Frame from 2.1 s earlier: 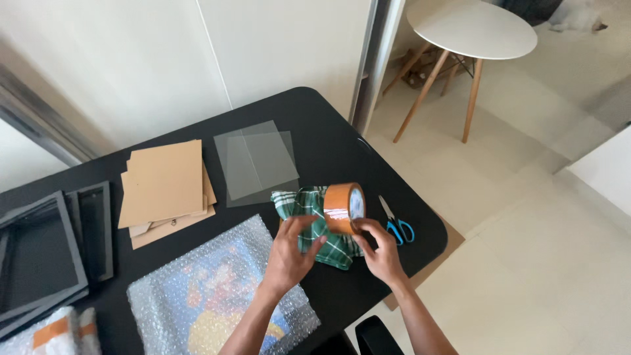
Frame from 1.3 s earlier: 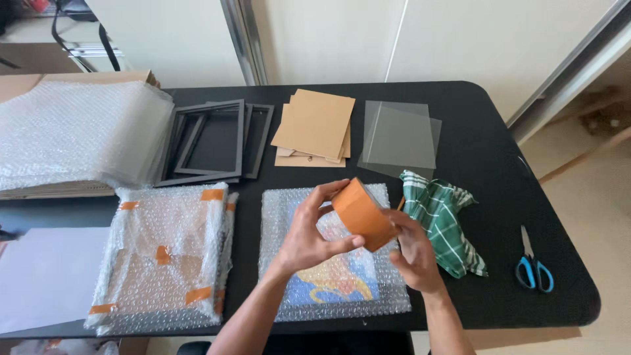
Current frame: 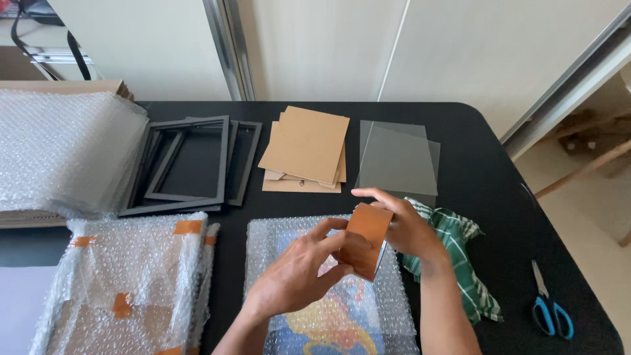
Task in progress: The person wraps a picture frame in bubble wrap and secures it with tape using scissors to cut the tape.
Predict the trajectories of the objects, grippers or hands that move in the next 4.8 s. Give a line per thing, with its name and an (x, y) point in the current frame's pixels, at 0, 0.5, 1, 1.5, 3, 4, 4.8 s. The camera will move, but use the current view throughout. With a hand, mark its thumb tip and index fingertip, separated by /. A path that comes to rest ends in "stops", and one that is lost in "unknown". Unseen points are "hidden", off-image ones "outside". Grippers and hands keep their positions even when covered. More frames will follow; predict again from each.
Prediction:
roll of brown packing tape: (366, 242) (365, 226) (352, 201) (344, 194) (342, 199) (356, 204) (354, 203)
left hand: (351, 268)/(364, 244) (355, 246)/(362, 211) (355, 238)/(329, 178) (354, 233)/(339, 194) (357, 231)/(336, 195) (355, 238)/(336, 205) (351, 240)/(339, 220)
right hand: (359, 222)/(351, 195) (363, 213)/(357, 188) (374, 233)/(382, 212) (361, 228)/(366, 216) (361, 225)/(361, 217) (366, 235)/(382, 205) (362, 241)/(378, 208)

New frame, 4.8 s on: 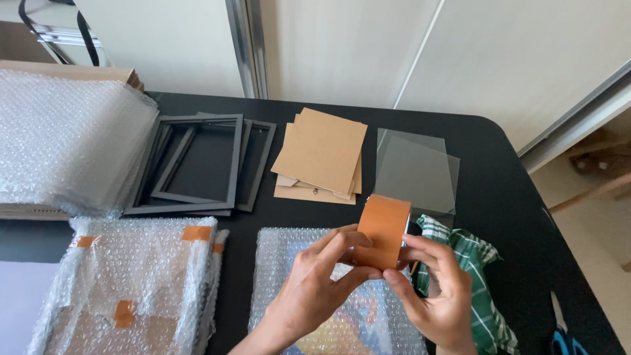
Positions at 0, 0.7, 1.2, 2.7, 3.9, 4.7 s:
roll of brown packing tape: (382, 232) (380, 231) (381, 230) (391, 224) (393, 225) (379, 221)
left hand: (378, 274)/(366, 251) (381, 274)/(367, 240) (380, 276)/(367, 244) (376, 264)/(390, 246) (381, 266)/(367, 230) (382, 261)/(361, 235)
right hand: (387, 273)/(406, 238) (387, 269)/(404, 232) (390, 270)/(407, 234) (396, 270)/(417, 239) (396, 274)/(421, 242) (390, 264)/(395, 256)

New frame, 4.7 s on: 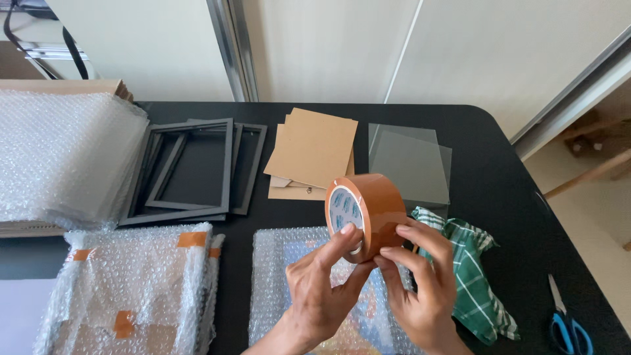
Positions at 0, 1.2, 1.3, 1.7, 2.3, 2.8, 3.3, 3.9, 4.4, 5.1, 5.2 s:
roll of brown packing tape: (366, 216) (363, 210) (362, 208) (358, 209) (357, 210) (354, 209) stops
left hand: (372, 256)/(348, 232) (374, 245)/(346, 214) (373, 244)/(345, 215) (370, 243)/(346, 216) (369, 243)/(347, 218) (367, 240)/(349, 218) (369, 239)/(350, 219) (369, 242)/(352, 225) stops
right hand: (380, 259)/(383, 250) (374, 240)/(379, 232) (374, 240)/(379, 232) (374, 238)/(377, 233) (375, 239)/(375, 233) (374, 238)/(373, 230) (375, 239)/(377, 234) (375, 242)/(374, 236) stops

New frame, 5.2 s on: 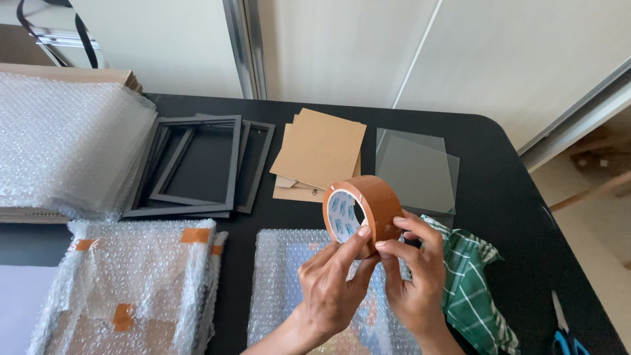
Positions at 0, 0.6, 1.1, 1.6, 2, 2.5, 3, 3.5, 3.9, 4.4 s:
roll of brown packing tape: (362, 215) (361, 215) (358, 214) (358, 214) (361, 216) (375, 221) (371, 230) (371, 232) (369, 234) (363, 237)
left hand: (378, 250)/(364, 231) (378, 249)/(363, 229) (374, 247)/(361, 226) (373, 246)/(359, 224) (373, 250)/(352, 221) (385, 265)/(362, 220) (341, 235)/(343, 234) (347, 237)/(344, 224) (344, 235)/(342, 228) (338, 236)/(333, 242)
right hand: (383, 250)/(382, 244) (382, 249)/(384, 243) (381, 247)/(379, 242) (379, 246)/(380, 237) (379, 247)/(390, 241) (389, 261)/(407, 209) (381, 273)/(394, 237) (380, 273)/(397, 239) (377, 274)/(390, 247) (369, 273)/(383, 248)

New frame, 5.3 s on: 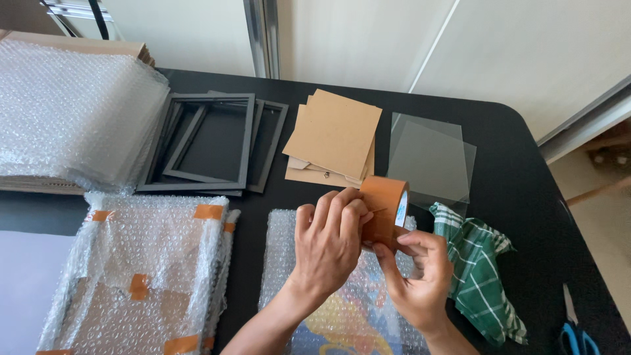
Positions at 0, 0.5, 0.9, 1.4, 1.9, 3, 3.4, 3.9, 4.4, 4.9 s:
roll of brown packing tape: (383, 212) (372, 213) (370, 229) (380, 268) (380, 295) (387, 298) (382, 302) (381, 302) (386, 303) (388, 302)
blue-handled scissors: (574, 326) (574, 326) (574, 326) (574, 326) (574, 326) (565, 341) outside (538, 309) (441, 285) (433, 279)
left hand: (355, 210)/(359, 214) (352, 201)/(356, 206) (365, 222)/(356, 212) (374, 250)/(373, 242) (372, 259)/(375, 256) (383, 283)/(390, 261) (383, 269)/(387, 266) (393, 264)/(394, 263) (399, 265)/(400, 264) (400, 263)/(401, 263)
right hand: (377, 251)/(400, 237) (378, 235)/(402, 226) (373, 232)/(392, 210) (382, 272)/(402, 239) (377, 283)/(395, 257) outside/(573, 347) outside (526, 337)/(539, 300) (442, 320)/(435, 267) (428, 310)/(421, 261)

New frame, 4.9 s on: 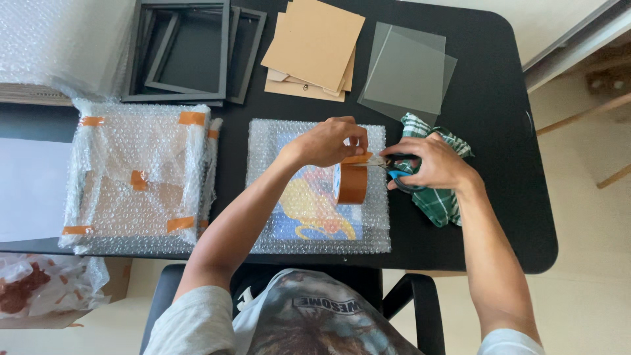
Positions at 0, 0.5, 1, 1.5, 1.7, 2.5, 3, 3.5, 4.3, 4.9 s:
roll of brown packing tape: (351, 182) (351, 181) (352, 181) (351, 181) (351, 179) (354, 181) (355, 183) (357, 182) (499, 186) (480, 188)
blue-handled scissors: (390, 165) (389, 162) (388, 166) (416, 170) (470, 164) (456, 193) stops
small strip of brown tape: hidden hidden hidden (361, 140) (359, 137) (360, 134) (365, 137) (367, 135) (343, 167) (332, 188)
left hand: (363, 150)/(365, 152) (361, 148)/(363, 149) (364, 145)/(363, 145) (360, 145)/(361, 139) (358, 167)/(360, 138) (353, 164)/(362, 129) (355, 166)/(367, 132) (356, 166)/(368, 131) (339, 178)/(343, 159) (325, 203)/(318, 159)
right hand: (385, 190)/(385, 154) (387, 180)/(387, 155) (383, 194)/(385, 158) (413, 199)/(415, 160) (450, 174)/(476, 164) (364, 168)/(369, 164) (363, 167)/(365, 160) (357, 187)/(376, 147) (478, 188)/(500, 165) (333, 184)/(337, 183)

